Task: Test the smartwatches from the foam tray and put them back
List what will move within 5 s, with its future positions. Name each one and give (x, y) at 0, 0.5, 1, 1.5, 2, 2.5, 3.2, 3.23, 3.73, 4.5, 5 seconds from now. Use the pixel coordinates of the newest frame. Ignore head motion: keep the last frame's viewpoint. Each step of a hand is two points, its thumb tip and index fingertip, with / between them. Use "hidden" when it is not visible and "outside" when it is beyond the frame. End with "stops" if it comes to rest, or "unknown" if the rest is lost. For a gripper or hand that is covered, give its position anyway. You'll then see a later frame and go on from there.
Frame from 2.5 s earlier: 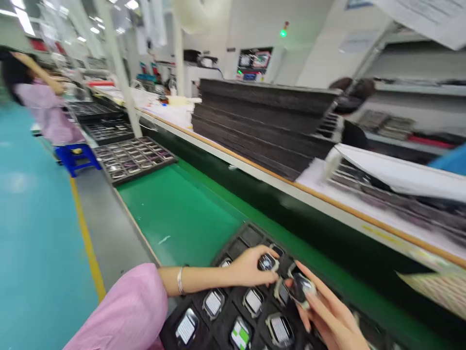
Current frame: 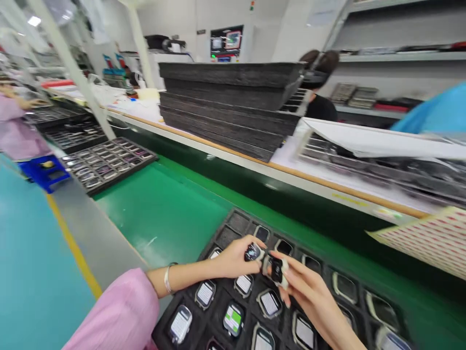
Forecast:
smartwatch with a pale silver case: (253, 253) (255, 254) (258, 256) (260, 258) (252, 239) (249, 238) (249, 237) (249, 237) (249, 240) (231, 246) hidden
smartwatch with a pale silver case: (276, 269) (277, 270) (284, 271) (286, 274) (267, 266) (268, 269) (270, 273) (270, 273) (270, 273) (270, 273) hidden
smartwatch with a pale silver case: (284, 248) (284, 248) (284, 248) (284, 248) (284, 248) (284, 249) (284, 250) (285, 250) (310, 270) (323, 277) (373, 321)
left hand: (260, 266)/(265, 247) (263, 266)/(263, 245) (258, 261)/(265, 245) (260, 264)/(266, 248) (255, 244)/(256, 224) (256, 240)/(256, 224) (257, 241)/(254, 225) (258, 242)/(254, 224) (257, 255)/(253, 223) (231, 253)/(236, 236) unknown
right hand: (285, 267)/(273, 249) (288, 270)/(272, 250) (290, 278)/(280, 248) (287, 272)/(281, 250) (264, 276)/(264, 248) (251, 256)/(253, 240) (275, 247)/(278, 247) (275, 247)/(279, 248) (301, 255)/(299, 254) (321, 274)/(310, 254) (359, 316)/(325, 272)

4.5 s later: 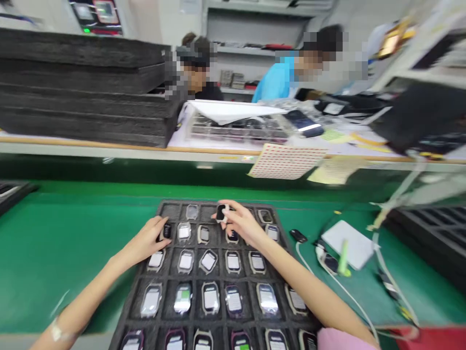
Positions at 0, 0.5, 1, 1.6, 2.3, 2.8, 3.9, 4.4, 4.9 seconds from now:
smartwatch with a pale silver case: (222, 213) (237, 220) (235, 227) (227, 216) (226, 216) (230, 223) (227, 221) stops
smartwatch with a pale silver case: (192, 212) hidden hidden (207, 216) (205, 219) (208, 224) (206, 223) (205, 222) (203, 217)
right hand: (223, 211)/(218, 202) (242, 224)/(227, 209) (239, 229)/(225, 214) (233, 214)/(223, 203) (232, 216)/(223, 204) (234, 222)/(223, 208) (231, 220)/(221, 208) (232, 221)/(222, 208) (231, 218)/(222, 207)

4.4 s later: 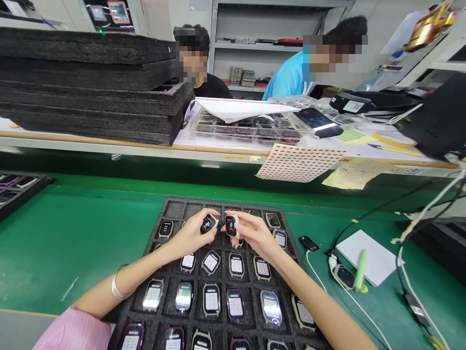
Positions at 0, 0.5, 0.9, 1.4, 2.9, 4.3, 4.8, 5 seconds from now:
smartwatch with a pale silver case: (232, 226) (232, 222) (234, 223) (232, 222) (215, 213) stops
smartwatch with a pale silver case: (208, 224) (207, 219) (209, 220) (207, 218) (201, 224) (197, 236) stops
smartwatch with a pale silver case: (254, 215) (254, 215) hidden hidden (228, 219) (234, 237) (233, 240) (230, 234)
left hand: (214, 229)/(220, 214) (213, 217)/(214, 210) (210, 221)/(216, 209) (210, 223)/(214, 205) (209, 228)/(206, 205) (206, 238)/(208, 223) (204, 238)/(207, 220) (204, 237)/(207, 218)
right hand: (236, 225)/(226, 211) (235, 221)/(227, 209) (236, 220)/(229, 205) (228, 230)/(227, 206) (232, 220)/(223, 205) (239, 237)/(224, 222) (237, 238)/(222, 223) (234, 235)/(221, 220)

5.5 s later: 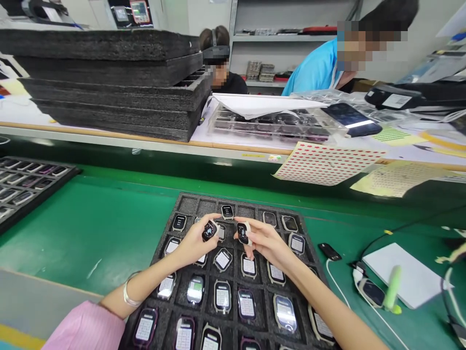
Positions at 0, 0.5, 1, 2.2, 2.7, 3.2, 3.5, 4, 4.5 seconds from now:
smartwatch with a pale silver case: (243, 233) (241, 235) (242, 233) (242, 232) (243, 215) stops
smartwatch with a pale silver case: (269, 219) (269, 219) (269, 219) (269, 219) (269, 219) (269, 219) (265, 215) (242, 225) (246, 234)
left hand: (214, 235)/(221, 216) (215, 235)/(219, 215) (216, 233)/(220, 216) (217, 230)/(219, 213) (220, 227)/(220, 215) (223, 237)/(218, 214) (222, 234)/(216, 213) (219, 234)/(217, 214) (217, 237)/(219, 220)
right hand: (246, 232)/(235, 217) (245, 234)/(233, 218) (245, 232)/(235, 216) (237, 244)/(235, 220) (240, 223)/(238, 208) (263, 217)/(264, 217) (257, 217)/(262, 217) (248, 225)/(239, 207) (252, 232)/(239, 216)

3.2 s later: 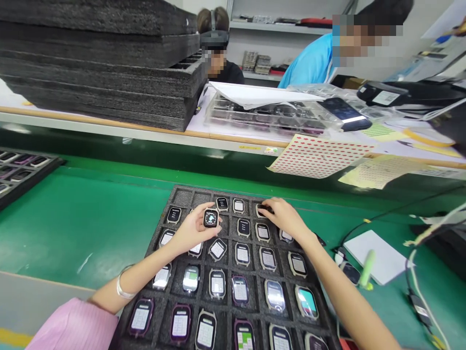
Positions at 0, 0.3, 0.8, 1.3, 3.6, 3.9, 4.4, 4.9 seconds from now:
smartwatch with a pale silver case: (210, 219) (210, 218) (206, 219) (206, 222) (201, 230) (210, 224) (214, 223) (215, 226)
smartwatch with a pale silver case: (264, 210) (259, 207) (238, 216) (242, 225) (241, 235) (239, 229) stops
left hand: (220, 228)/(215, 205) (219, 225)/(213, 204) (217, 225)/(214, 205) (214, 228)/(216, 212) (212, 229)/(205, 218) (220, 230)/(215, 211) (214, 230)/(219, 211) (218, 230)/(222, 214)
right hand: (258, 208)/(259, 209) (253, 208)/(257, 209) (245, 216)/(236, 199) (249, 223)/(236, 207) (254, 243)/(235, 220) (250, 231)/(234, 214) (242, 228)/(233, 210) (238, 229)/(233, 213)

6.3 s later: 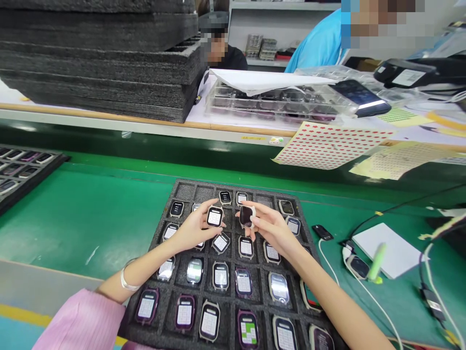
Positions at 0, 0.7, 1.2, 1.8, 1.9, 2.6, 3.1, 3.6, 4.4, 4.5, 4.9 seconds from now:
smartwatch with a pale silver case: (215, 216) (208, 197) (203, 196) stops
smartwatch with a pale silver case: (247, 216) hidden hidden (260, 224) (259, 224) (253, 233) (257, 272) (254, 260) (244, 231) stops
smartwatch with a pale silver case: (286, 207) (287, 209) (283, 210) (237, 225) (233, 222) (231, 229) (236, 264) (232, 252) (217, 226) (214, 225) (213, 226)
left hand: (224, 229)/(220, 202) (222, 204)/(219, 196) (249, 222)/(248, 212) (238, 220)/(235, 206) (234, 224)/(229, 199) (232, 240)/(232, 226) (226, 259)/(242, 260) (231, 253)/(235, 248) (228, 226)/(228, 214) (229, 233)/(225, 212) (223, 232)/(221, 206)
right hand: (250, 218)/(242, 202) (283, 205)/(293, 211) (283, 204)/(290, 213) (242, 215)/(245, 224) (236, 219)/(242, 223) (234, 228)/(240, 229) (241, 266)/(240, 264) (230, 257)/(236, 254) (245, 228)/(233, 214) stops

